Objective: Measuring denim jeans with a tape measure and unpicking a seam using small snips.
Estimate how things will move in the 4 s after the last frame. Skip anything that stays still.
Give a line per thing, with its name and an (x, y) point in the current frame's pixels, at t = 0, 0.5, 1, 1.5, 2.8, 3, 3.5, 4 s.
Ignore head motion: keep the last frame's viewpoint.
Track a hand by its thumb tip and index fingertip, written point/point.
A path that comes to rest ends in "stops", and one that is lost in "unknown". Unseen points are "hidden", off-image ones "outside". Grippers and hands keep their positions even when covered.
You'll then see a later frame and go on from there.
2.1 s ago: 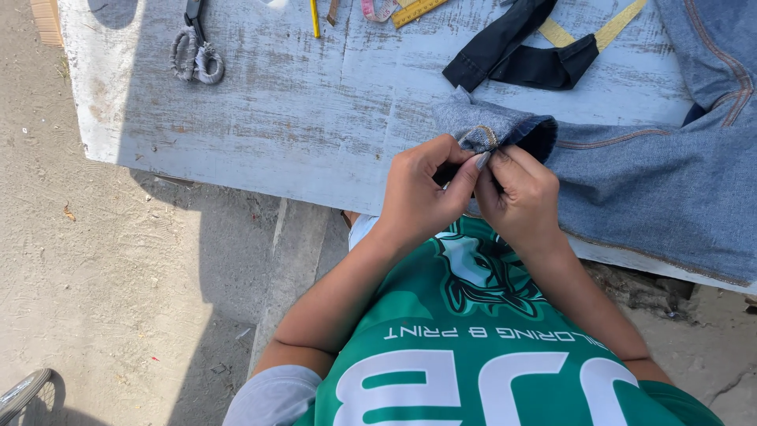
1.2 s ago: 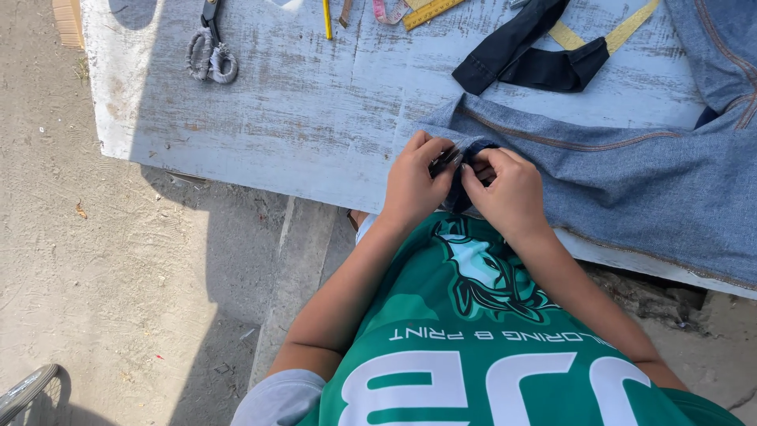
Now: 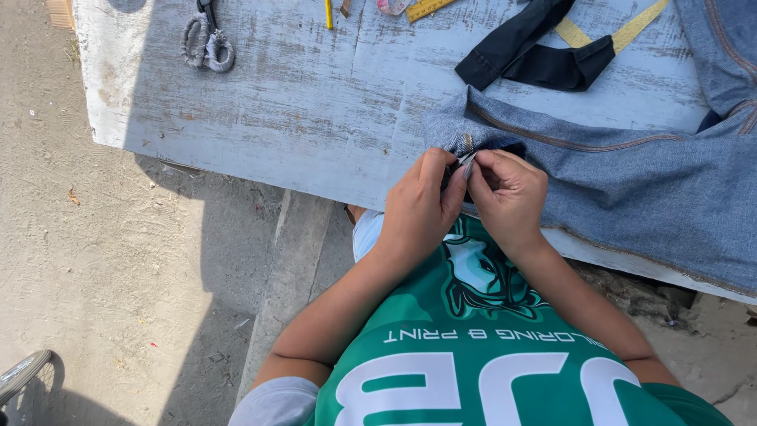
small black thread snips: (459, 166) (452, 172) (459, 169) (461, 166) (446, 145) (455, 150) (446, 155) (470, 162)
left hand: (465, 170)/(452, 163) (469, 166)/(451, 163) (480, 164)/(464, 165) (484, 160)/(463, 164) (475, 147)/(470, 136) (472, 158)/(467, 158) (456, 159)/(453, 155) (472, 173)/(467, 154)
right hand: (474, 160)/(468, 163) (475, 162)/(468, 170) (485, 160)/(485, 167) (486, 160)/(485, 165) (490, 159)/(488, 166) (482, 164)/(476, 168) (472, 163)/(468, 164) (491, 147)/(480, 160)

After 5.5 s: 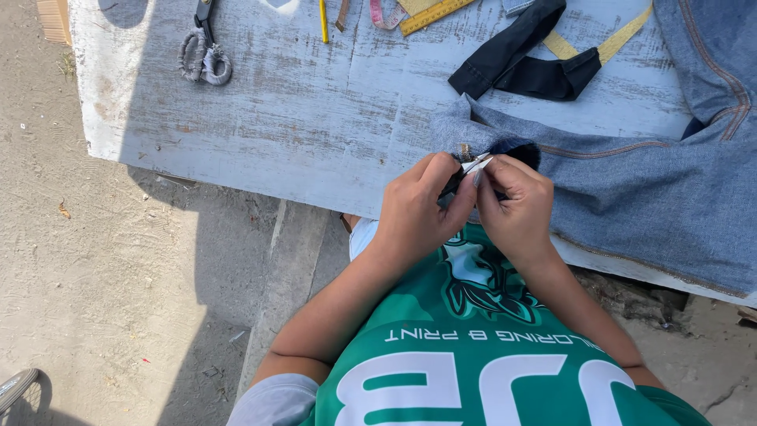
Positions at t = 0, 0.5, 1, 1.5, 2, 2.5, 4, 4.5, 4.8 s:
small black thread snips: (467, 170) (467, 173) (433, 142) (453, 153) (448, 155) (463, 170) (440, 140) (444, 140) (450, 155)
left hand: (470, 177)/(456, 177) (470, 177)/(458, 180) (473, 151)/(450, 143) (451, 161)/(448, 158) (455, 155)/(456, 141) (469, 179)/(457, 164) (472, 150)/(452, 152) (453, 145)/(454, 144) (460, 152)/(463, 150)
right hand: (483, 166)/(476, 181) (486, 163)/(476, 173) (476, 170)/(470, 181) (474, 171)/(466, 178) (469, 164)/(466, 169) (478, 160)/(476, 160) (475, 170)/(477, 175) (471, 166)/(468, 168) (472, 168)/(473, 172)

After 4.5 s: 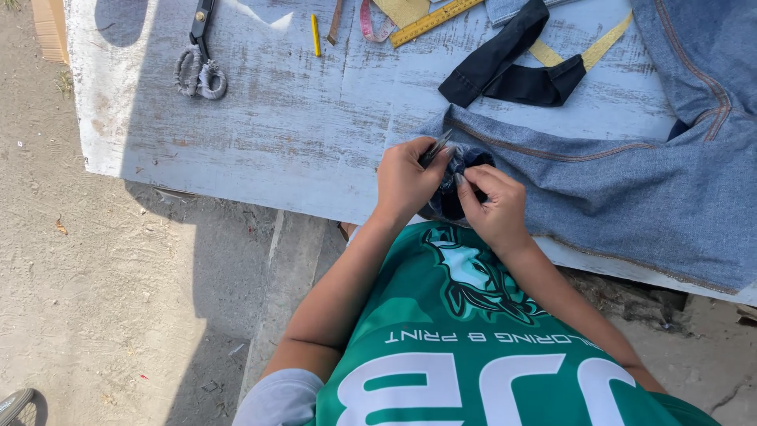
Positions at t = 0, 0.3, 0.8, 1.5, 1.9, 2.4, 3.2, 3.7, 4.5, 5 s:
small black thread snips: (434, 148) (440, 162) (434, 164) (458, 177) (463, 171) (436, 160) (438, 155) (474, 174) (474, 173) (453, 142)
left hand: (443, 152)/(445, 152) (449, 159)/(453, 157) (449, 163)/(438, 133) (473, 177)/(466, 169) (472, 173)/(466, 172) (455, 159)/(450, 171) (457, 158)/(459, 152) (474, 185)/(475, 171) (479, 177)/(476, 165) (480, 143)/(467, 144)
right hand: (461, 172)/(459, 174) (462, 174)/(464, 179) (473, 162)/(477, 163) (474, 168)/(474, 171) (472, 167)/(469, 171) (457, 176)/(457, 175) (461, 175)/(461, 177) (490, 159)/(492, 158) (488, 166)/(492, 164) (477, 157)/(476, 160)

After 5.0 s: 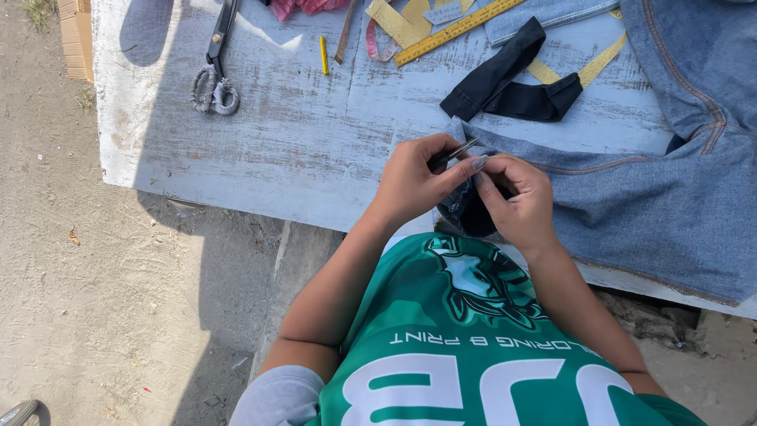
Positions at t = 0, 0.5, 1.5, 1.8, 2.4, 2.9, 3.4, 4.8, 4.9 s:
blue denim jeans: (635, 202) (635, 206) (654, 205) (666, 206) (655, 209) (648, 208) (645, 206) stops
small black thread snips: (451, 155) (438, 118) (482, 158) (495, 152) hidden hidden hidden (465, 114) (475, 119)
left hand: (476, 156)/(464, 157) (457, 109)/(449, 126) (487, 163)/(490, 141) (491, 155)/(494, 144) (485, 140)/(479, 150) (475, 154)/(475, 163) (461, 163)/(464, 168) (493, 122)/(484, 132) (496, 128)/(491, 135)
right hand: (475, 170)/(473, 172) (486, 164)/(477, 160) (524, 131)/(524, 122) (526, 131)/(532, 141) (505, 117)/(519, 120) (490, 113)/(504, 122) (480, 115)/(491, 123) (517, 118)/(516, 122) (529, 124)/(534, 129)

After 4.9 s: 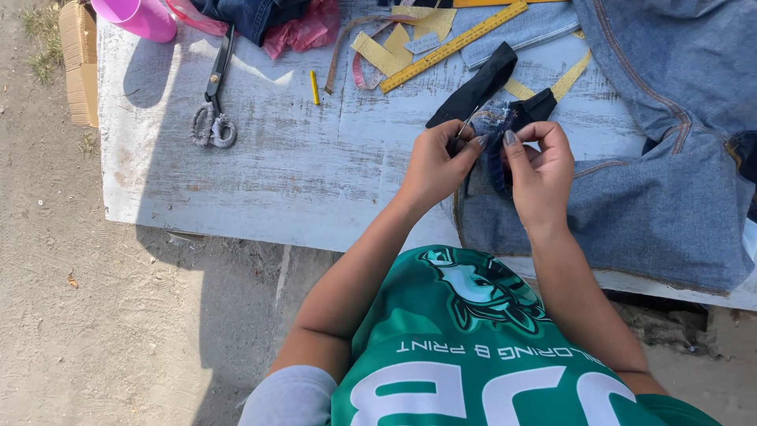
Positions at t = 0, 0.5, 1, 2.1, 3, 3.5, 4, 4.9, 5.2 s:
small black thread snips: (459, 134) (492, 148) (482, 174) (469, 181) (463, 153) (446, 194) (473, 174) (472, 184) (468, 181)
left hand: (478, 140)/(475, 148) (495, 146)/(495, 144) (496, 177)/(488, 153) (495, 174)/(477, 173) (465, 155)/(470, 158) (457, 193)/(460, 199) (477, 179)/(474, 176) (480, 191)/(475, 178) (481, 186)/(474, 176)
right hand: (509, 136)/(514, 140) (527, 153)/(519, 175) (533, 164)/(518, 175) (520, 170)/(505, 185) (492, 156)/(482, 175) (519, 179)/(523, 185) (490, 181)/(486, 191) (502, 172)/(498, 181) (496, 176)/(491, 187)

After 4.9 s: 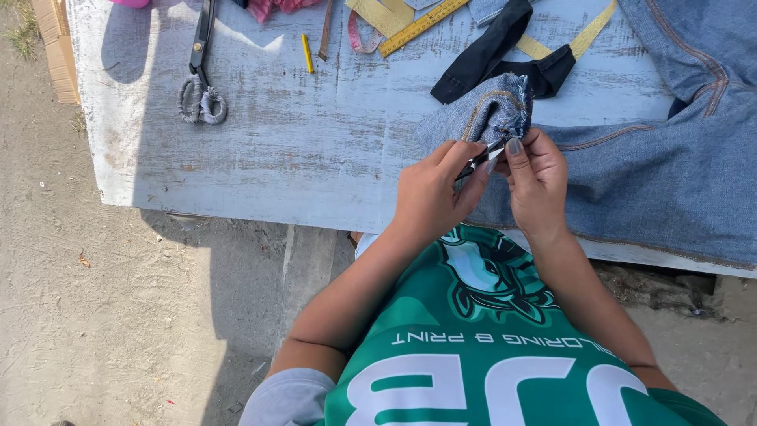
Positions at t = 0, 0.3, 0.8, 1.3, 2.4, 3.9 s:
small black thread snips: (481, 159) (477, 155) (473, 139) (478, 150) (469, 166) (285, 97)
left hand: (489, 164)/(484, 149) (491, 159)/(483, 147) (482, 139)/(475, 136) (488, 154)/(480, 130) (489, 156)/(480, 151) (476, 136)/(482, 128)
right hand: (514, 140)/(508, 151) (506, 145)/(501, 157) (500, 143)/(490, 153) (514, 140)/(502, 146) (507, 147)/(497, 151) (557, 162)/(575, 133)

